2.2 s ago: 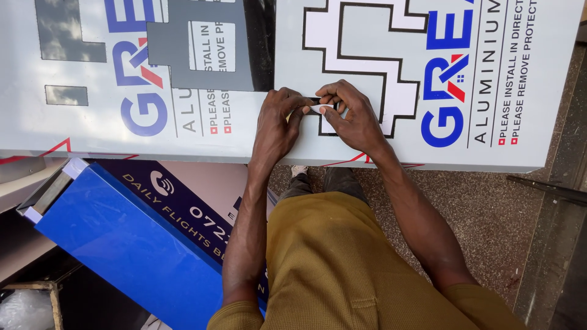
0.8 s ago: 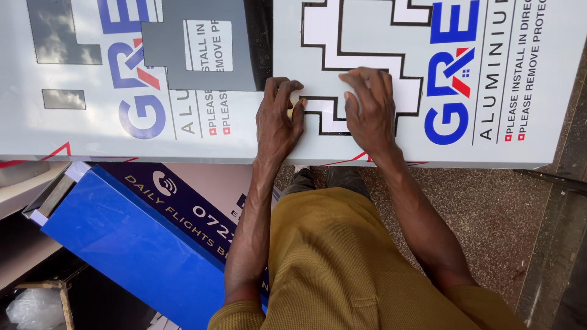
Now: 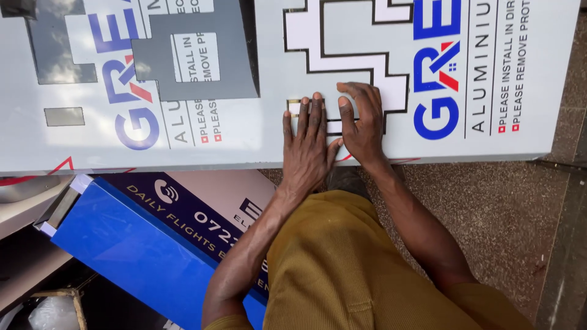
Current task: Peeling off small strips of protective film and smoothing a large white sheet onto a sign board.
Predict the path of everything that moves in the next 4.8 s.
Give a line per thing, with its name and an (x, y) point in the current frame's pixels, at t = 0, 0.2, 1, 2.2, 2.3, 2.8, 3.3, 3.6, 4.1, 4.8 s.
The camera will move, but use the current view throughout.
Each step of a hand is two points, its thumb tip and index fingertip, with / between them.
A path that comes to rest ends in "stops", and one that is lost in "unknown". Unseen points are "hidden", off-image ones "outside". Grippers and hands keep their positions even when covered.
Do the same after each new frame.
left hand: (345, 139)/(325, 104) (324, 147)/(313, 114) (349, 163)/(336, 127) (380, 156)/(383, 135) (343, 148)/(324, 125) (300, 132)/(293, 109) (317, 142)/(309, 113) (321, 137)/(316, 110) (327, 121)/(323, 101) (300, 136)/(291, 111)
right hand: (343, 98)/(338, 87) (367, 100)/(361, 89) (360, 161)/(365, 131) (392, 141)/(376, 116) (381, 150)/(369, 122) (310, 146)/(307, 113) (318, 135)/(314, 111) (322, 130)/(322, 106) (334, 111)/(329, 94) (310, 137)/(299, 117)

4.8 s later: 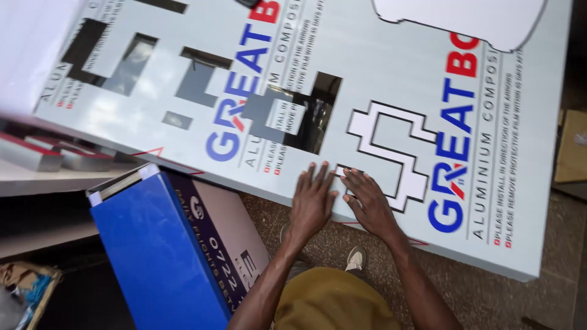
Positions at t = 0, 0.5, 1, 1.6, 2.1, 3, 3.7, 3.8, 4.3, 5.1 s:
left hand: (337, 191)/(335, 171) (413, 218)/(384, 194) (495, 181)/(487, 156) (518, 87)/(504, 75) (486, 28)/(456, 25) outside outside outside outside outside
right hand: (343, 196)/(339, 177) (419, 229)/(416, 209) (493, 172)/(492, 151) (523, 89)/(515, 90) (514, 13)/(509, 18) outside outside outside outside outside

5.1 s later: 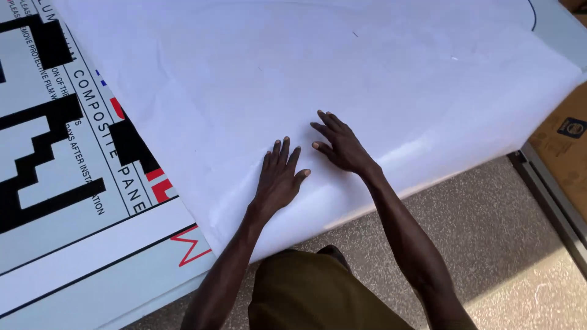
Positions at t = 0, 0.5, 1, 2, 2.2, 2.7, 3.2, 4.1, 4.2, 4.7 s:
large white sheet: (307, 87) (307, 87) (307, 87) (318, 104) (318, 97) (307, 113) (303, 119) (318, 125) (309, 134) (305, 152)
left hand: (310, 170)/(299, 149) (315, 147)/(291, 134) (309, 151)/(275, 148) (345, 144)/(317, 132) (339, 145)/(316, 129) (317, 162)/(296, 151) (332, 155)/(309, 142) (419, 142)/(393, 120) (416, 147)/(386, 123) (395, 140)/(356, 119)
right hand: (311, 143)/(311, 125) (331, 113)/(323, 95) (341, 140)/(334, 116) (351, 111)/(344, 90) (349, 112)/(348, 89) (344, 144)/(346, 115) (376, 114)/(373, 96) (456, 125)/(451, 119) (470, 110)/(468, 105) (436, 100)/(435, 91)

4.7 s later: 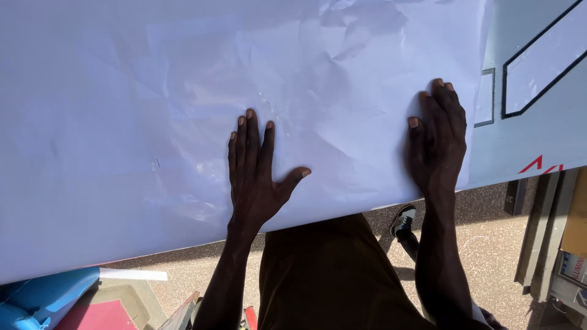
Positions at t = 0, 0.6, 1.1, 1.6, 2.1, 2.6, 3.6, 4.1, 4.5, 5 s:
large white sheet: (225, 115) (239, 135) (239, 135) (239, 135) (232, 130) (213, 109) (204, 117) (189, 113) (160, 100) (190, 108)
left hand: (312, 171)/(269, 121) (255, 155)/(261, 143) (309, 211)/(277, 153) (302, 204)/(275, 156) (310, 195)/(280, 155) (411, 199)/(401, 178) (411, 178)/(402, 171) (407, 174)/(405, 168) stops
right hand: (412, 118)/(425, 94) (427, 118)/(430, 98) (427, 129)/(426, 112) (458, 168)/(473, 151) (452, 164)/(466, 132) (412, 165)/(405, 148) (407, 157)/(404, 136) (405, 161)/(409, 138) (408, 162)/(407, 141) (406, 163)/(413, 144)

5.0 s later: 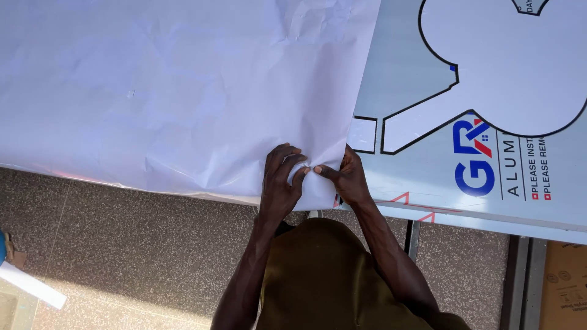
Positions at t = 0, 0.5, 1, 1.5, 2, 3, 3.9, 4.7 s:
large white sheet: (183, 92) (182, 98) (171, 84) (162, 37) stops
white zigzag cut-out strip: hidden (308, 164) (304, 151) (246, 138) (288, 122) (271, 116) (305, 97) (296, 97)
left hand: (306, 165)/(305, 159) (305, 162)/(306, 161) (297, 149)/(299, 155) (228, 127)/(235, 126) (233, 133)/(240, 114) (254, 90)/(259, 94) (275, 95)/(280, 78) (318, 96)/(328, 79)
right hand: (313, 165)/(322, 153) (310, 165)/(318, 144) (313, 160)/(326, 144) (319, 155)/(326, 133) (260, 129)/(263, 130) (265, 135)/(282, 112) (314, 97)/(312, 89) (302, 78)/(299, 74)

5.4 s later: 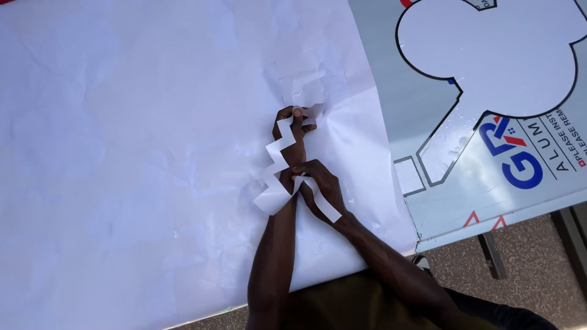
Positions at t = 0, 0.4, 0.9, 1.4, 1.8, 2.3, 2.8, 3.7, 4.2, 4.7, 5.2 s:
large white sheet: (188, 151) (188, 151) (188, 151) (188, 151) (188, 151) (188, 151) (188, 151) (188, 151) (188, 151) (188, 151) (245, 186)
white zigzag cut-out strip: (280, 158) (241, 173) (164, 226) (83, 271) (66, 308) outside outside outside outside outside outside
left hand: (289, 111)/(284, 107) (232, 121)/(234, 120) (124, 177)/(134, 166) (60, 230)/(80, 200) (41, 267)/(54, 237) (72, 326)/(85, 292) (128, 315)/(149, 298) (117, 308)/(138, 274) outside/(89, 329) outside (107, 324)/(129, 298)
right hand: (301, 179)/(298, 171) (293, 185)/(295, 166) (242, 229)/(241, 196) (214, 254)/(210, 220) (201, 277)/(190, 246) (217, 269)/(210, 237) (239, 238)/(216, 223) (300, 234)/(306, 198) (210, 248)/(214, 216) (227, 204)/(241, 172) (265, 227)/(270, 192)

